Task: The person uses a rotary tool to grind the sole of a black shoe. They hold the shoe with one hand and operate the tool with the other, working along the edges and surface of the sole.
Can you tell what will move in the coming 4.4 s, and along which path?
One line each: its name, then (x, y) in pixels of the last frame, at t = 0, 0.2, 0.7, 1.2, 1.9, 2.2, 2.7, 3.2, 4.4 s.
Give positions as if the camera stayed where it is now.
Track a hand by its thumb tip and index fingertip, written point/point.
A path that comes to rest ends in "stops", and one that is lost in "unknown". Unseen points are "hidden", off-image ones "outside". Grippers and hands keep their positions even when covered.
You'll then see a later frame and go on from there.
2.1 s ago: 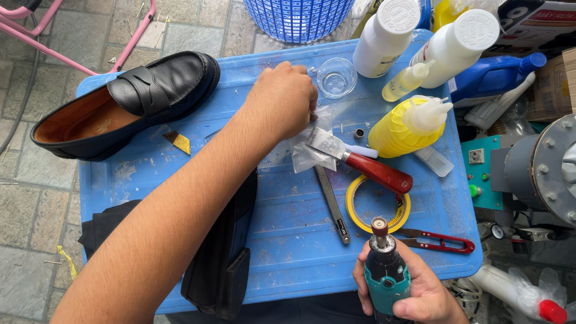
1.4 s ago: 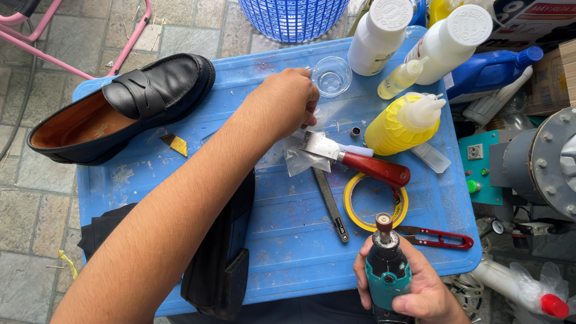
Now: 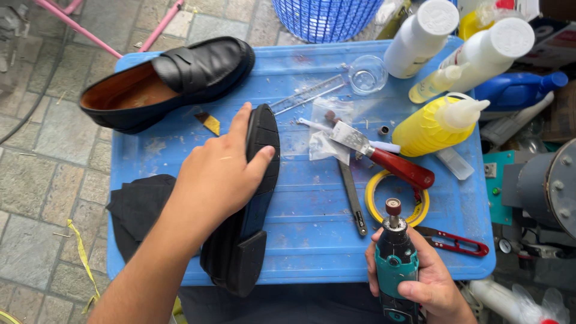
teal and black rotary tool: (396, 268) (418, 290) (429, 305) (419, 295) (408, 292) (405, 299) (407, 299) (407, 287) (405, 294)
black leather loafer: (245, 202) (254, 244) (273, 282) (268, 294) (263, 302) (259, 307) (269, 294) (267, 296) (266, 298)
left hand: (269, 158)/(240, 110) (262, 198)/(270, 142) (282, 243)/(320, 192) (269, 260)/(329, 210) (265, 268)/(322, 221) (260, 275)/(319, 225) (271, 262)/(328, 215) stops
right hand: (403, 290)/(375, 238) (414, 318)/(392, 256) outside/(402, 267) outside/(390, 258) outside/(386, 257) outside/(379, 267) outside/(381, 266) outside/(379, 258) outside/(380, 264)

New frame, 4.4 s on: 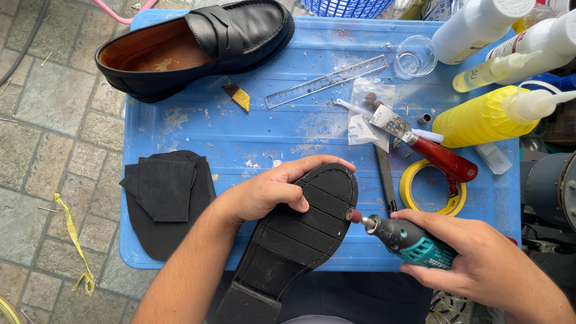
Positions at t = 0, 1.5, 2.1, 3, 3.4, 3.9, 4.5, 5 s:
teal and black rotary tool: (418, 245) (418, 242) (432, 252) (375, 185) (368, 191) (372, 189) (413, 226) (428, 255)
black leather loafer: (287, 245) (283, 248) (286, 246) (276, 199) (276, 199) (276, 199) (259, 223) (282, 247)
left hand: (298, 208)/(352, 168) (294, 210)/(348, 172) (297, 207)/(344, 166) (352, 264)/(332, 239) (366, 266)/(343, 256) (365, 270)/(342, 261) (288, 168)/(250, 116) (317, 217)/(351, 160)
right hand: (407, 277)/(394, 219) (405, 274)/(394, 214) (414, 279)/(407, 219) (397, 158)/(348, 147) (387, 175)/(343, 154) (391, 176)/(347, 153) (420, 237)/(392, 187) (412, 283)/(403, 225)

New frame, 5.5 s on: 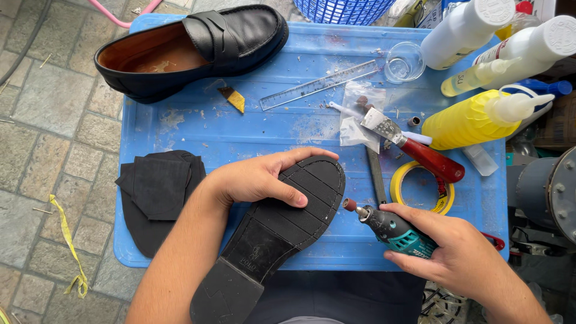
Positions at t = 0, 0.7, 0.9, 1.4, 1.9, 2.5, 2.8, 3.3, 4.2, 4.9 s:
teal and black rotary tool: (405, 237) (398, 233) (399, 231) (396, 242) (401, 234) (397, 244) (396, 247) (397, 250) (398, 246) (403, 248)
right hand: (390, 262)/(384, 208) (384, 260)/(377, 207) (385, 257)/(380, 205) (382, 267)/(373, 211) (387, 261)/(381, 206) (386, 267)/(377, 212) (384, 271)/(376, 214) (384, 276)/(375, 218) (383, 273)/(376, 215) (388, 271)/(383, 216)

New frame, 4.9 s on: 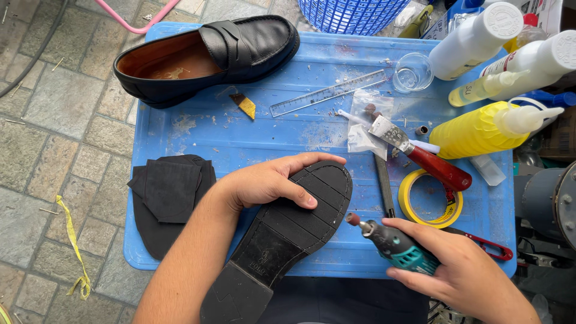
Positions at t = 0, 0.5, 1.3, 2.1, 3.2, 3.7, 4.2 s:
teal and black rotary tool: (407, 254) (403, 246) (398, 250) (397, 246) (394, 256) (399, 245) (393, 255)
right hand: (392, 276)/(387, 221) (387, 271)/(382, 216) (381, 274)/(378, 218) (381, 272)/(378, 216) (378, 279)/(373, 223) (382, 272)/(377, 215) (380, 277)/(376, 222)

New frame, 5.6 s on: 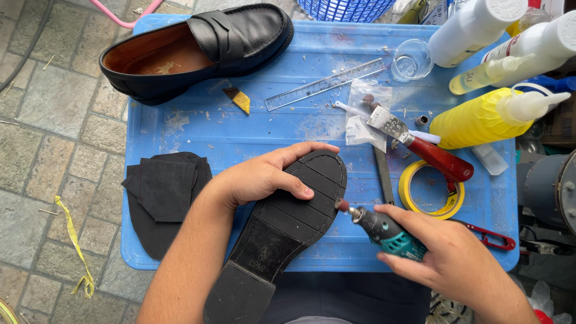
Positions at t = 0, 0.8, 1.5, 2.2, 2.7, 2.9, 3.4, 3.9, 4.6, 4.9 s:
teal and black rotary tool: (397, 238) (398, 239) (403, 228) (399, 225) (395, 235) (397, 227) (395, 234) (395, 235) (398, 228) (399, 230)
black leather loafer: (276, 237) (277, 236) (286, 223) stops
left hand: (310, 195)/(337, 150) (310, 195)/(336, 150) (312, 171)/(325, 124) (313, 173)/(324, 124) stops
right hand: (382, 268)/(377, 210) (382, 265)/(377, 210) (385, 253)/(381, 202) (383, 251)/(377, 198) (382, 259)/(371, 203) (381, 254)/(374, 201) stops

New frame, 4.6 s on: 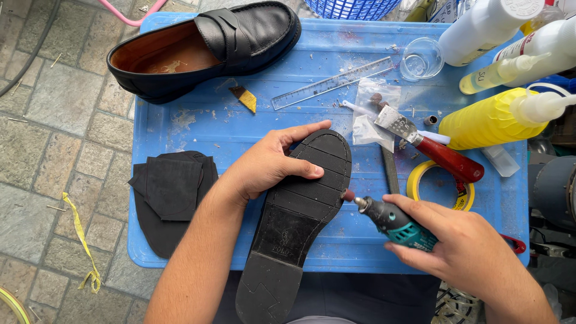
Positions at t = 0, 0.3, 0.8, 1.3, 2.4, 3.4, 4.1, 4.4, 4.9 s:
teal and black rotary tool: (406, 229) (407, 230) (400, 237) (401, 238) (403, 231) (394, 247) (401, 226) (398, 225) (390, 234)
left hand: (320, 174)/(330, 125) (318, 173)/(329, 125) (318, 173)/(331, 125) (318, 173)/(329, 126) (318, 176)/(329, 127) (317, 175)/(328, 126) (312, 160)/(312, 110) stops
right hand: (390, 256)/(383, 199) (390, 256)/(385, 201) (385, 259)/(380, 203) (386, 260)/(381, 204) (388, 255)/(383, 200) (385, 270)/(375, 212) (386, 248)/(384, 195) (383, 248)/(381, 194) (377, 257)/(372, 201)

